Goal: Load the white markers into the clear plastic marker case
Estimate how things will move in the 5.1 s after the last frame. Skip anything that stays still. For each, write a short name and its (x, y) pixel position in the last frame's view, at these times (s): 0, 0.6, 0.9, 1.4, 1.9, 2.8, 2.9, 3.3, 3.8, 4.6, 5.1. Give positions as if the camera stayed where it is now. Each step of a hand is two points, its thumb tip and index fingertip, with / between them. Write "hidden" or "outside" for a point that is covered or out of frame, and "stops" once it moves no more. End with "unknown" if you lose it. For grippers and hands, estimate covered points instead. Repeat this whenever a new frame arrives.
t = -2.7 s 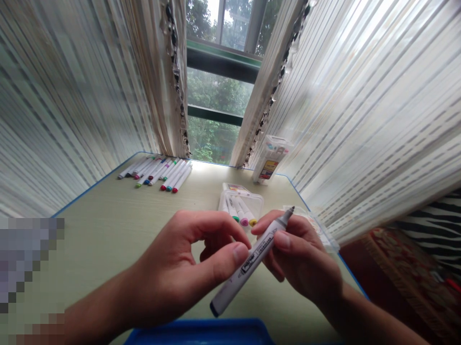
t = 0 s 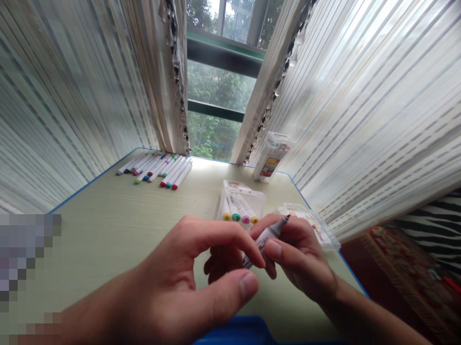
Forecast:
left hand: (255, 280)/(259, 278) (255, 279)/(259, 277) (255, 278)/(259, 279) (254, 280)/(260, 281) (253, 280)/(261, 281) (254, 284)/(260, 285) (256, 285)/(259, 288) (258, 281)/(259, 293) (261, 287)/(258, 292) (253, 285)/(254, 293) (254, 274)/(253, 294)
right hand: (263, 247)/(248, 243) (262, 246)/(247, 243) (261, 246)/(247, 245) (259, 249)/(247, 247) (255, 254)/(245, 255) (250, 255)/(243, 262) (251, 254)/(243, 262) (251, 255)/(242, 261) stops

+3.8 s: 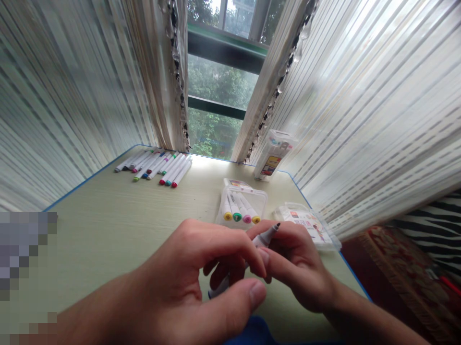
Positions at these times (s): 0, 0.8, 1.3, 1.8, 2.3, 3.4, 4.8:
left hand: (263, 291)/(259, 296) (255, 288)/(255, 296) (255, 277)/(254, 297) (253, 279)/(254, 297) (253, 280)/(252, 300) (252, 278)/(250, 297) (250, 268)/(241, 289)
right hand: (251, 255)/(242, 262) (251, 255)/(240, 260) (250, 256)/(240, 260) (251, 256)/(242, 261) (248, 257)/(240, 262) (235, 278)/(239, 278) (246, 259)/(242, 268)

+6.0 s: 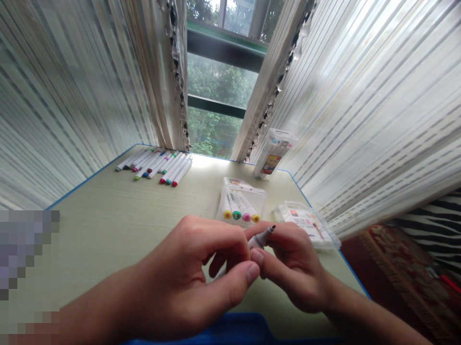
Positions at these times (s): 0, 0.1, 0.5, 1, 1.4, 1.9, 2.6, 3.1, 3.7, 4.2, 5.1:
right hand: (246, 258)/(239, 261) (246, 258)/(239, 261) (247, 258)/(238, 262) (247, 257)/(239, 260) (247, 255)/(240, 261) (247, 257)/(239, 260) (246, 257)/(239, 262) (246, 257)/(240, 263) (244, 258)/(240, 265) (244, 256)/(238, 264) (238, 268)/(239, 271)

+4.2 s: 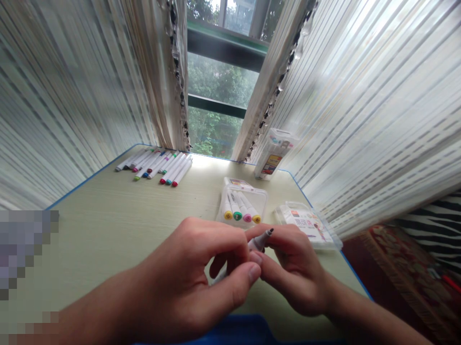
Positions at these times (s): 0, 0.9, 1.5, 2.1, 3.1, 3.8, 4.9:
left hand: (251, 265)/(241, 288) (249, 266)/(243, 289) (248, 266)/(241, 288) (246, 267)/(241, 285) (244, 263)/(236, 280) stops
right hand: (246, 258)/(240, 265) (239, 270)/(240, 273) (236, 279)/(241, 279) (234, 277)/(246, 280) (232, 268)/(252, 273) (233, 267)/(252, 271) (234, 264)/(251, 272)

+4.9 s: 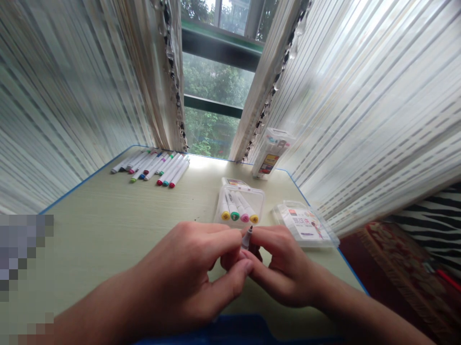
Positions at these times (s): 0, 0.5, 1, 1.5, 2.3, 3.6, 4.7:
white marker with dark blue end: (242, 251) (243, 247) (253, 250) (256, 229) (261, 228) (276, 237) (263, 212)
left hand: (242, 262)/(234, 282) (241, 261)/(234, 277) (244, 261)/(244, 275) (242, 255)/(244, 266) (241, 252)/(241, 260) (247, 282)/(228, 299) (241, 222)/(235, 241)
right hand: (231, 265)/(249, 271) (232, 257)/(240, 265) (261, 218)/(254, 238) (280, 204)/(255, 212) (269, 215)/(261, 227) (303, 197)/(280, 214) (295, 202)/(270, 202)

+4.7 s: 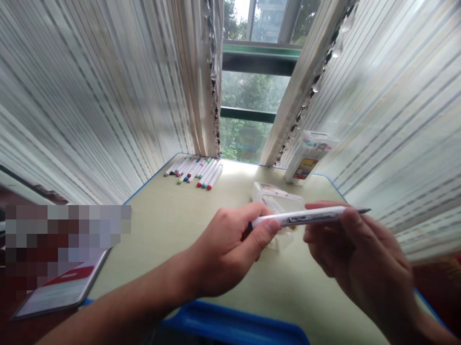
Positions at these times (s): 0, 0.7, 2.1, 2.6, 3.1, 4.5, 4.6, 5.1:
white marker with dark blue end: (306, 217) (305, 213) (305, 206) (305, 206) (307, 208) (310, 210) stops
left hand: (282, 224)/(275, 242) (277, 222)/(279, 225) (270, 212)/(271, 207) (273, 212)/(272, 212) (275, 216)/(271, 209) (280, 216)/(274, 210) (281, 216)/(276, 214) (277, 211)/(267, 240)
right hand: (344, 210)/(314, 208) (349, 199)/(313, 202) (338, 208)/(327, 196) (337, 207)/(329, 195) (339, 203)/(327, 203) (343, 205)/(328, 205) (346, 204)/(330, 213) (353, 202)/(322, 203)

